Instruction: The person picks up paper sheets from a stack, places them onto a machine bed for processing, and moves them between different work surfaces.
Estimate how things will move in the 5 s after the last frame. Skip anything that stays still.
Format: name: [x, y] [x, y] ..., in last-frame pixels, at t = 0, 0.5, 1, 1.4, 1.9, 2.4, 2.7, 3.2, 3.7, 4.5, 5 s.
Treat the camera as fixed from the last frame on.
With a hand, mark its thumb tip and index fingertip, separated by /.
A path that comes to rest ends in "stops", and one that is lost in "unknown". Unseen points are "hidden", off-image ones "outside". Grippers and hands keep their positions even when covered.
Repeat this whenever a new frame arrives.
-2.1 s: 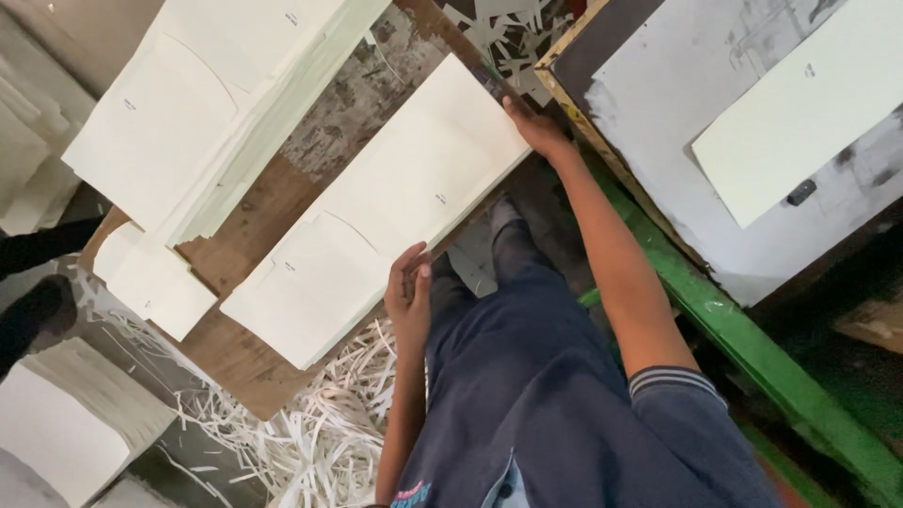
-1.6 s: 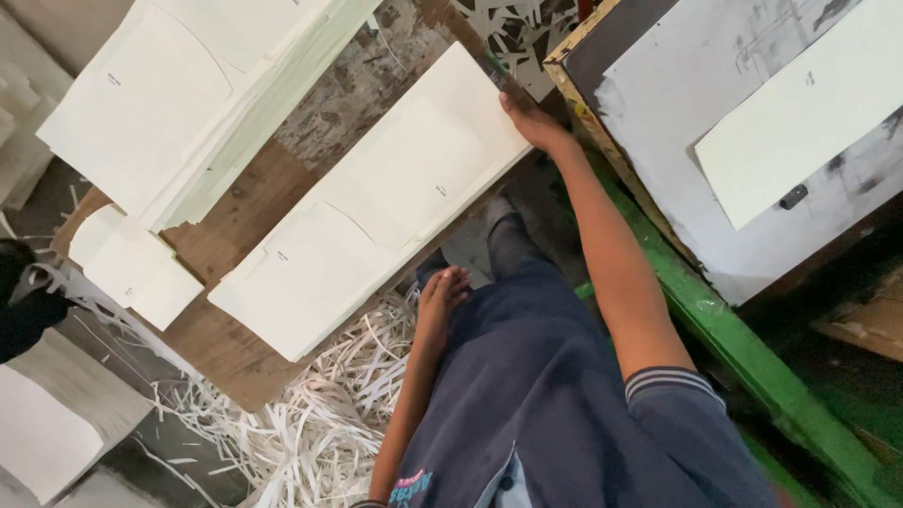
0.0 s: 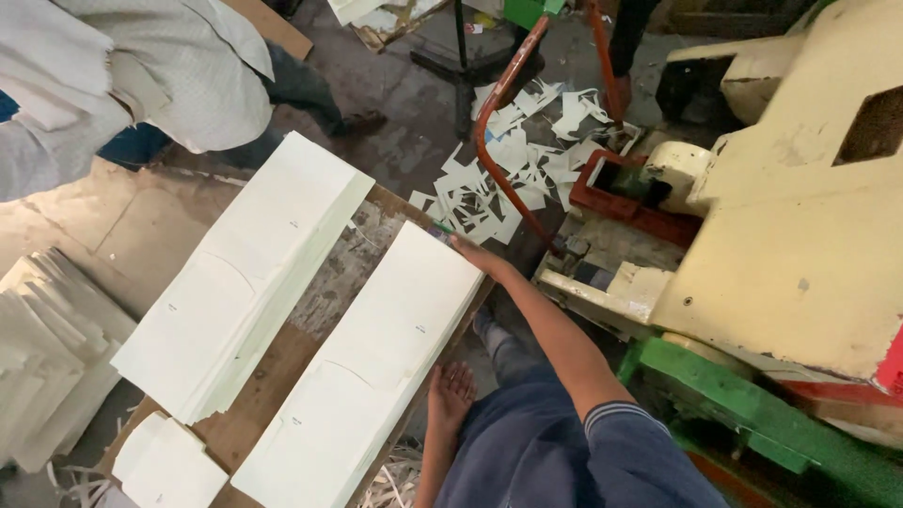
stack of cream die-cut sheets: [364, 378] [364, 378] [364, 378] [366, 382] [374, 390] [378, 404] [373, 405] [375, 404] [380, 405] [390, 405] [406, 421]
left hand: [437, 366]/[457, 362] [434, 368]/[455, 364] [441, 376]/[458, 367] [439, 368]/[460, 358] [438, 376]/[456, 360] [341, 506]/[362, 471] [330, 500]/[348, 463] [346, 473]/[338, 463] [255, 480]/[259, 501] [286, 493]/[294, 502] outside
right hand: [450, 239]/[454, 232] [446, 243]/[450, 232] [448, 239]/[456, 231] [439, 244]/[449, 238] [455, 282]/[471, 280] [498, 334]/[506, 330] [496, 332]/[504, 328] [495, 330]/[505, 326] [497, 331]/[508, 325] [507, 317]/[520, 311] [503, 321]/[515, 311]

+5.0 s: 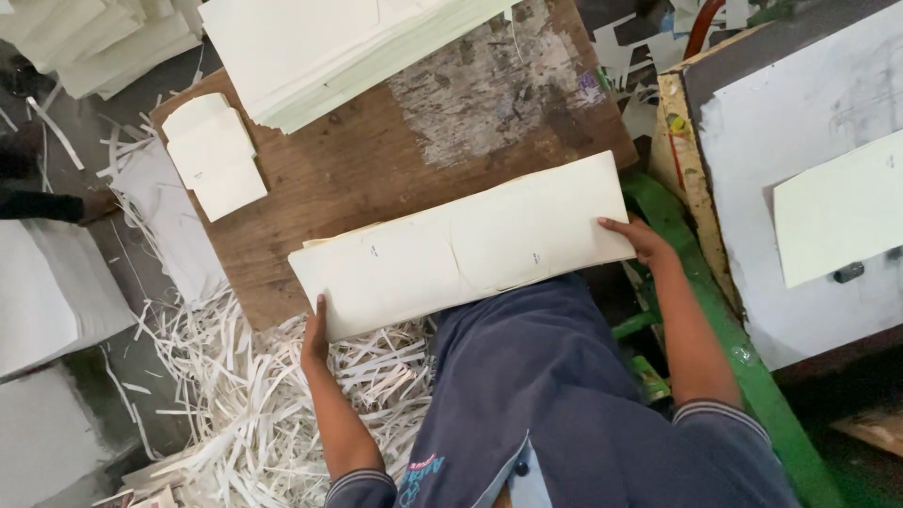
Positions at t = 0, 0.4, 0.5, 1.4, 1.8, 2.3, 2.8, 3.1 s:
stack of cream die-cut sheets: [460, 250] [463, 260] [462, 263] [461, 239] [412, 71] [376, 0] [402, 16] [401, 26]
left hand: [318, 295]/[329, 300] [330, 304]/[338, 306] [332, 306]/[341, 307] [358, 344]/[354, 334] [277, 236]/[266, 232] [258, 146]/[260, 153] [267, 183]/[262, 193] [274, 174]/[270, 184]
right hand: [600, 220]/[606, 220] [602, 213]/[607, 212] [597, 214]/[606, 210] [591, 198]/[604, 189] [598, 20]/outside outside outside outside

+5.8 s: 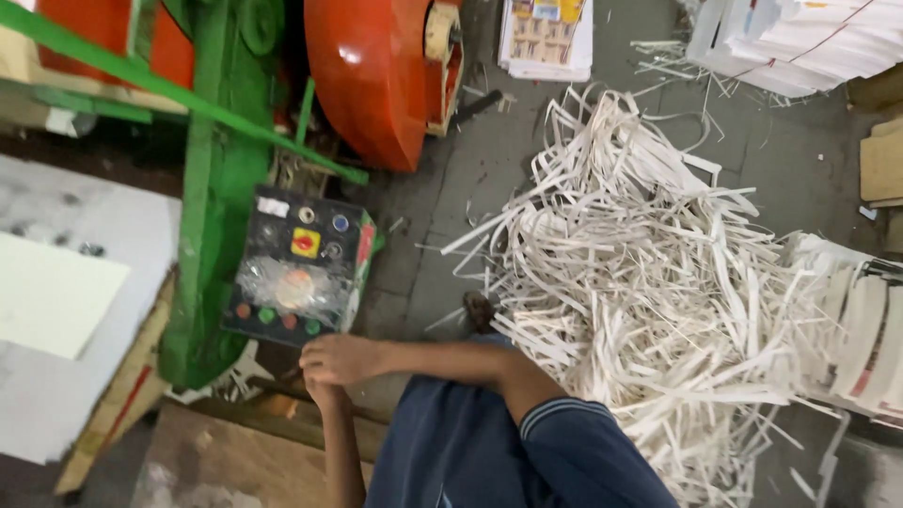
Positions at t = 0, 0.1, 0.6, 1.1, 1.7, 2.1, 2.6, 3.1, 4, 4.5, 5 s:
long cream paper sheet: [54, 294] [54, 294] [54, 294] [54, 294] [54, 294] [136, 326] [71, 311] [99, 381] outside outside outside
left hand: [317, 354]/[320, 343] [313, 363]/[323, 349] [340, 418]/[347, 404] outside [262, 492]/[269, 478] [181, 393]/[188, 384] [194, 371]/[208, 369] outside/[183, 506] outside outside outside
right hand: [317, 379]/[307, 374] [329, 382]/[320, 379] [297, 441]/[289, 436] [211, 472]/[206, 465] [302, 412]/[299, 403] [320, 426]/[312, 413] [311, 404]/[312, 393] [246, 341]/[259, 359] [257, 444]/[261, 442] [272, 441]/[276, 437] [255, 450]/[266, 438]

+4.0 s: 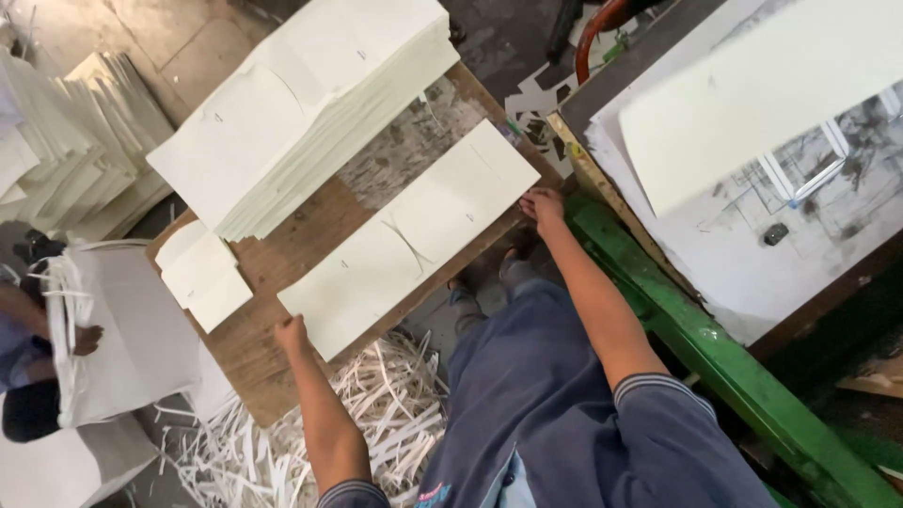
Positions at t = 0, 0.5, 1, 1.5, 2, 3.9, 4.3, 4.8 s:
long cream paper sheet: [411, 240] [407, 235] [417, 229] [432, 220] [451, 201] [817, 248] stops
long cream paper sheet: [776, 92] [776, 92] [776, 92] [776, 92] [776, 92] hidden hidden [897, 142]
left hand: [301, 311]/[292, 314] [302, 313]/[291, 312] [327, 314]/[309, 318] [428, 205]/[386, 209] [423, 198]/[377, 205] unknown
right hand: [530, 188]/[529, 188] [523, 192]/[524, 194] [527, 190]/[531, 200] [605, 295]/[623, 294] [604, 327]/[625, 331] [604, 312]/[621, 315] [604, 320]/[612, 323] [613, 336]/[627, 335]

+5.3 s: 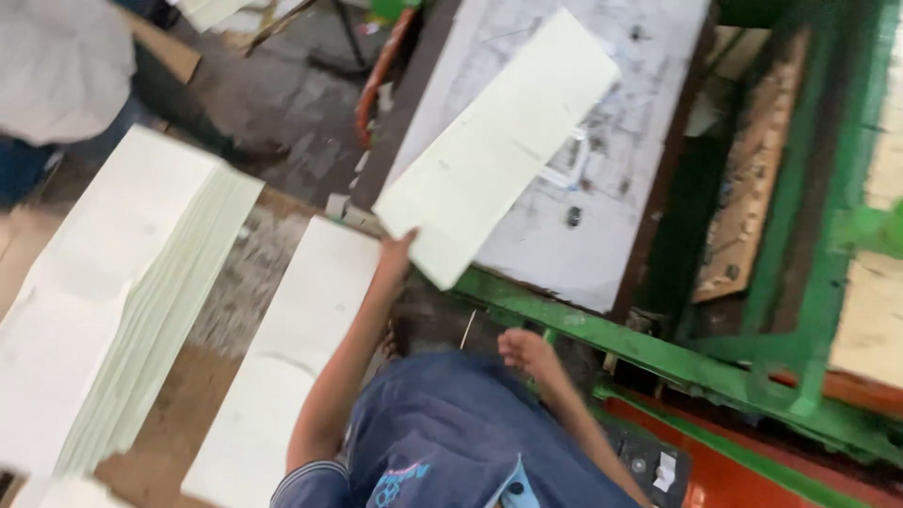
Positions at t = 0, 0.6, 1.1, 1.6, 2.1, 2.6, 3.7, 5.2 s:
long cream paper sheet: [494, 148] [256, 369] [248, 381] [251, 380] [245, 380] [241, 389] [180, 405] [180, 405]
long cream paper sheet: hidden hidden [257, 240] [257, 240] [257, 240] hidden hidden [315, 340]
left hand: [415, 235]/[407, 229] outside outside [208, 497]/outside [213, 496]/[195, 507] [228, 494]/outside [347, 482]/[387, 418] [161, 463]/[159, 463]
right hand: [512, 338]/[501, 340] [368, 267]/[375, 255] [370, 267]/[373, 261] [372, 262]/[375, 246] [367, 261]/[368, 246] [363, 268]/[364, 244] [388, 383]/[385, 360] [422, 253]/[423, 247]

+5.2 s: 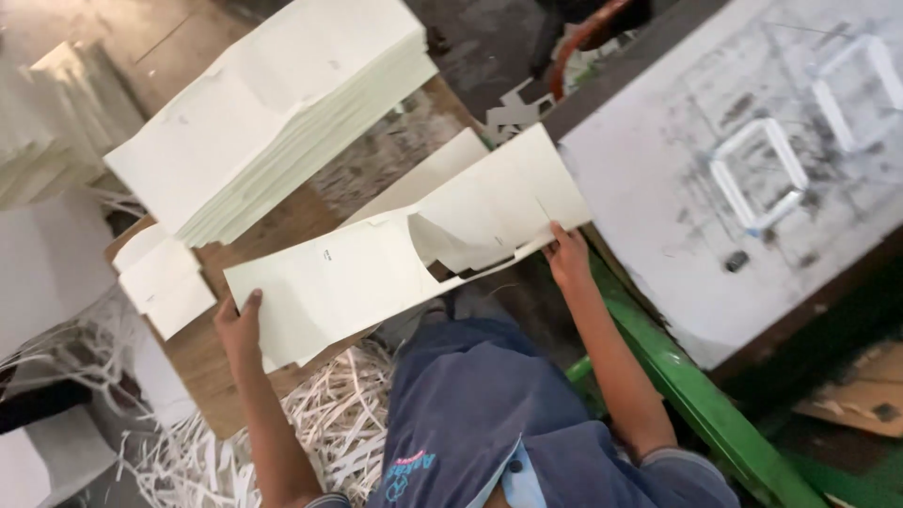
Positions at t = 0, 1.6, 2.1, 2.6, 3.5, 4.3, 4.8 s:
long cream paper sheet: [416, 251] [379, 253] [384, 236] [384, 236] [384, 236] [384, 236] hidden
long cream paper sheet: hidden [816, 145] [816, 145] [816, 145] [816, 145] [491, 218] [386, 265]
left hand: [259, 291]/[255, 289] [253, 357]/[263, 359] unknown
right hand: [556, 223]/[556, 217] [512, 191]/[512, 171] [512, 192]/[519, 174] [520, 198]/[516, 186] [528, 306]/[533, 285] [610, 251]/[591, 247] [488, 230]/[486, 232]

